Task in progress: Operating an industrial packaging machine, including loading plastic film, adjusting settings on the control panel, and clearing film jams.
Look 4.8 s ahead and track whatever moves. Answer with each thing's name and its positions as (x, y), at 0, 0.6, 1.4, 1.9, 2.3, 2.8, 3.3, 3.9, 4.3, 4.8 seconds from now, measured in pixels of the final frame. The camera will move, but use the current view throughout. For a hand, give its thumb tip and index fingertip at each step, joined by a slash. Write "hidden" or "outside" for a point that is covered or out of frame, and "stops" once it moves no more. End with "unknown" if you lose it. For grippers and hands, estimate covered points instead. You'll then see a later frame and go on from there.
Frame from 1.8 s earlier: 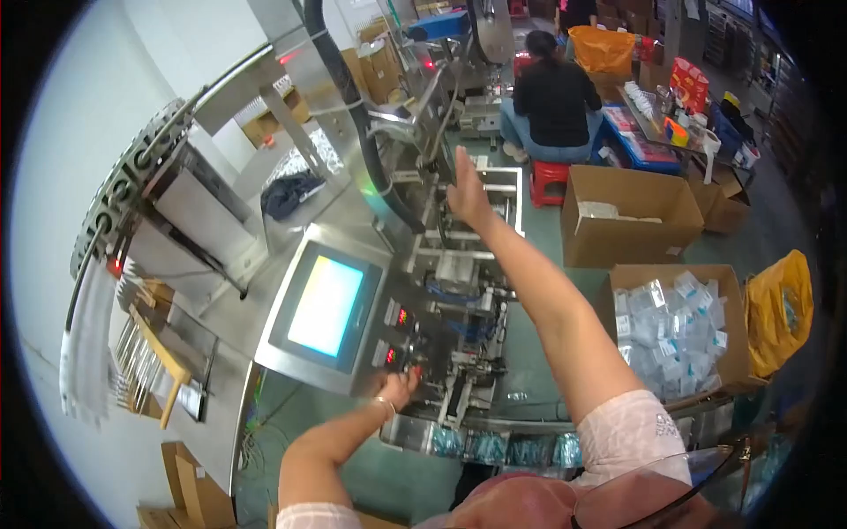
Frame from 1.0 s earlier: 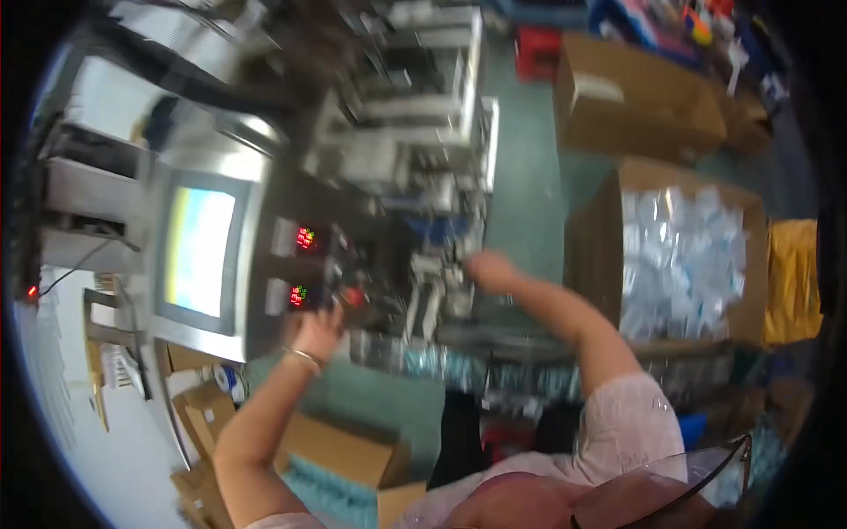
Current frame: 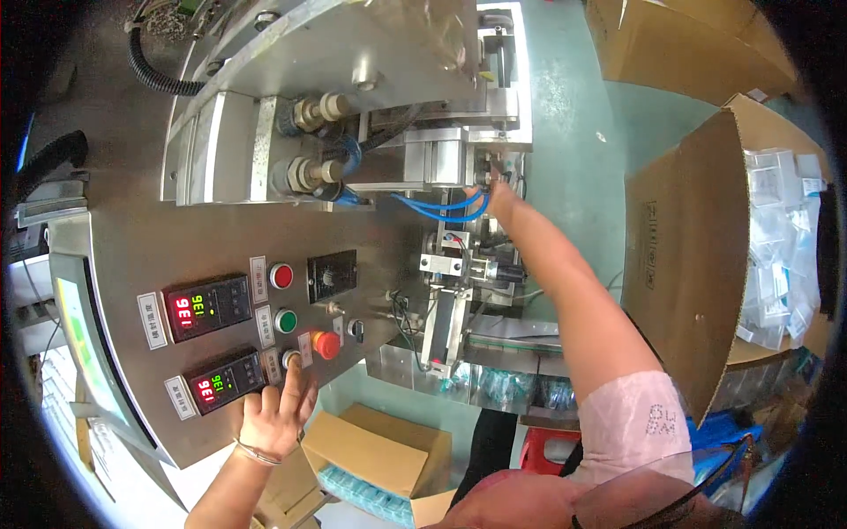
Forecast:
left hand: (296, 399)/(308, 374) (294, 398)/(307, 370) (295, 390)/(307, 367) (299, 390)/(314, 362) (308, 386)/(314, 364) (313, 381)/(329, 358) (314, 376)/(330, 356) (492, 416)/(488, 391) (597, 423)/(601, 400) (598, 407)/(594, 383)
right hand: (485, 158)/(474, 163) (487, 217)/(481, 215) (486, 233)/(477, 227) (485, 224)/(480, 221) (490, 227)/(487, 200) (507, 228)/(512, 213) (543, 280)/(555, 239) (619, 421)/(624, 411) (617, 403)/(619, 394) (664, 391)/(668, 382)

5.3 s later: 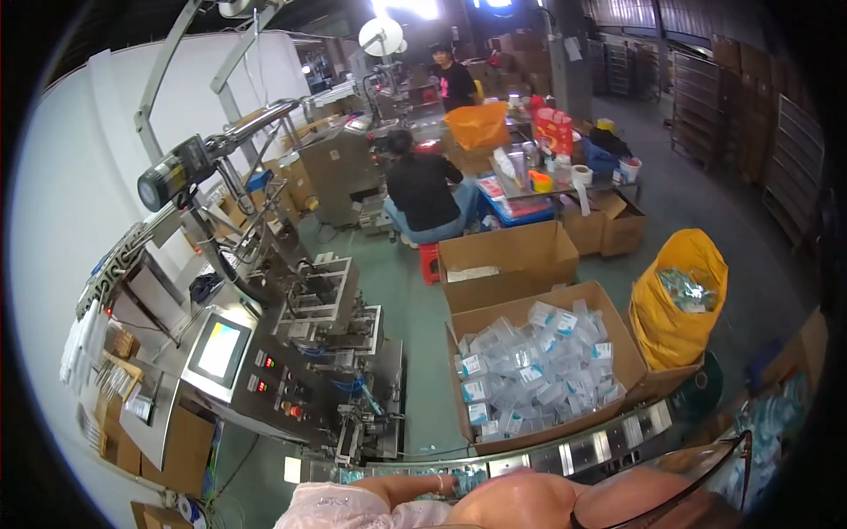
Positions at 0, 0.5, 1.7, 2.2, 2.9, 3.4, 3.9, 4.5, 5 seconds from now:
black smartphone: hidden hidden hidden outside (619, 517) (613, 524) hidden hidden hidden
left hand: (455, 494)/(460, 485) (438, 497)/(437, 489) (444, 499)/(443, 494) (355, 498)/(356, 499) outside (475, 490)/(471, 481) (441, 451)/(444, 448) (369, 348)/(371, 352) (329, 314)/(333, 316)
right hand: (507, 477)/(510, 476) (532, 496)/(537, 495) (535, 499)/(537, 497) outside outside/(624, 524) outside/(628, 528) (500, 447)/(518, 433) (469, 405)/(471, 407) (449, 380)/(453, 381)

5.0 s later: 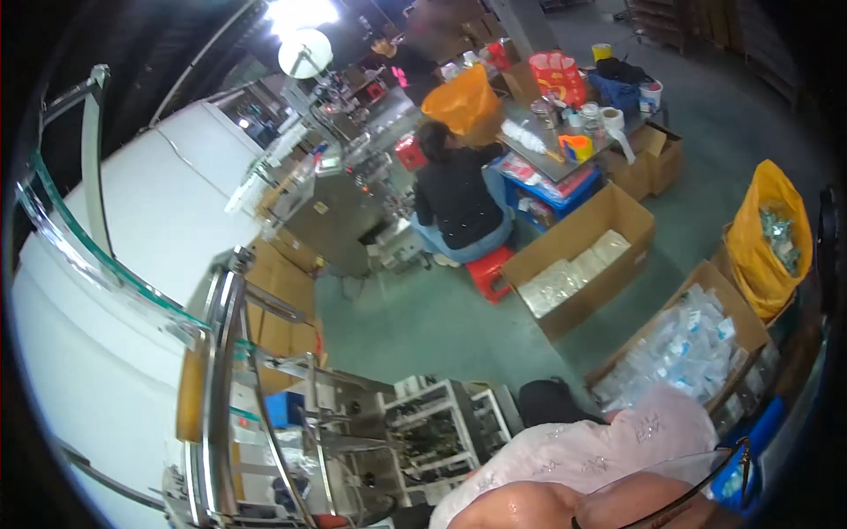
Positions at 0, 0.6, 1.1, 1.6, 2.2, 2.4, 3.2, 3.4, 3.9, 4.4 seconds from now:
clear film strip with green edge: (112, 284) (112, 284) (112, 284) (128, 387) (131, 334) (131, 334) (131, 334) (115, 338) hidden hidden
thin steel guide rod: (271, 430) (271, 430) (271, 430) (262, 429) (276, 436) (281, 437) (228, 394) (228, 394) hidden hidden
left hand: (451, 468)/(454, 462) (460, 399)/(459, 396) (323, 415)/(302, 411) (298, 456)/(291, 438) (276, 461)/(271, 444) (280, 461)/(277, 444) (275, 441)/(244, 442) (189, 403)/(141, 405) (437, 336)/(421, 309) (564, 266)/(554, 254)
right hand: (587, 426)/(589, 423) (559, 333)/(562, 330) (233, 225)/(223, 225) (119, 301)/(112, 302) (282, 349)/(248, 336) (294, 349)/(262, 338) (113, 290)/(102, 276) (108, 302)/(94, 297) (376, 297)/(360, 284) (632, 291)/(634, 291)

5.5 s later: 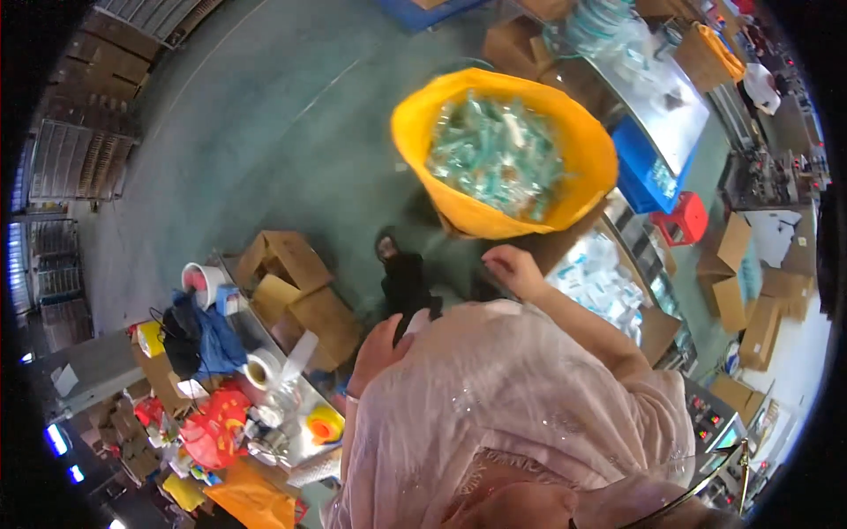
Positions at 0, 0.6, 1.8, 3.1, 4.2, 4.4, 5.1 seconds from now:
teal printed film roll with loose end: hidden hidden (582, 32) (593, 26) outside (373, 36) (331, 291)
teal film roll: (602, 19) hidden (610, 18) (631, 60) stops
left hand: (410, 337)/(397, 314) (293, 88)/(302, 71) outside/(608, 8) (568, 32)/(588, 32) outside (342, 4)/(386, 28) (288, 252)/(320, 305)
right hand: (491, 264)/(489, 259) (389, 118)/(393, 117) (635, 45)/(629, 48) (623, 95)/(624, 107) (428, 41)/(456, 59) (371, 86)/(393, 102) (295, 309)/(298, 301)

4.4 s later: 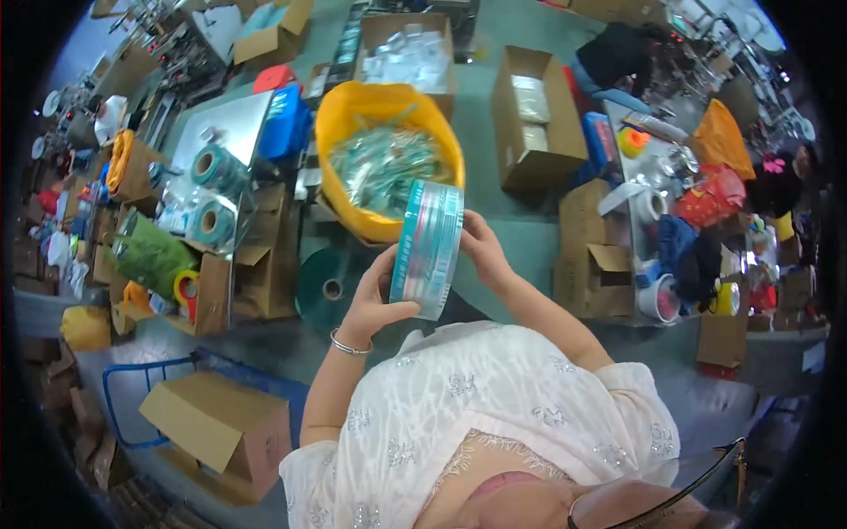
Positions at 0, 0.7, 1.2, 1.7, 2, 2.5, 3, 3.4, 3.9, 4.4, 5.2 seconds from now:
teal printed film roll with loose end: (426, 250) (577, 132) (545, 66) (554, 35) (567, 31) outside outside outside outside outside outside
left hand: (421, 308)/(411, 245) (591, 169)/(587, 131) (551, 91)/(539, 69) (552, 41)/(543, 42) (559, 34)/(557, 38) outside outside outside outside outside outside
right hand: (460, 224)/(451, 213) (604, 154)/(600, 162) (566, 71)/(564, 83) (568, 38)/(568, 46) (583, 41)/(580, 41) (633, 70)/(631, 67) (592, 75)/(595, 71) (541, 2)/outside (538, 8)/(550, 6) (537, 2)/outside outside

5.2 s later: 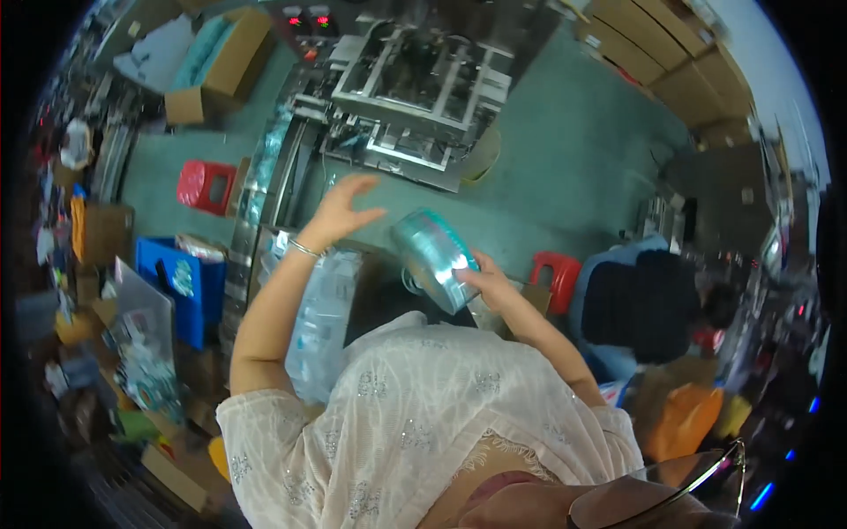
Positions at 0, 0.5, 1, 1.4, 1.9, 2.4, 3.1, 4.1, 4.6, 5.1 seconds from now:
teal printed film roll with loose end: (435, 261) (448, 225) (450, 191) (442, 188) (441, 180) (446, 177) (447, 178) (475, 204) stops
dark-handled scissors: hidden hidden hidden hidden hidden (416, 204) (459, 200) (484, 234) (489, 235) (481, 237)
left hand: (385, 221)/(385, 195) (452, 242)/(440, 227) (421, 227)/(415, 222) (391, 201)/(388, 193) (391, 168)/(396, 161) (415, 206)/(418, 202) (439, 187)/(433, 172) (457, 228)/(448, 219) (453, 227)/(454, 218) (458, 222)/(457, 226)
right hand: (456, 276)/(447, 252) (461, 207)/(454, 211) (464, 171)/(460, 169) (451, 168)/(454, 166) (438, 189)/(457, 173) (450, 188)/(460, 179) (454, 204)/(463, 195) (482, 240)/(485, 233) (486, 239)/(488, 235) (479, 242)/(479, 242)

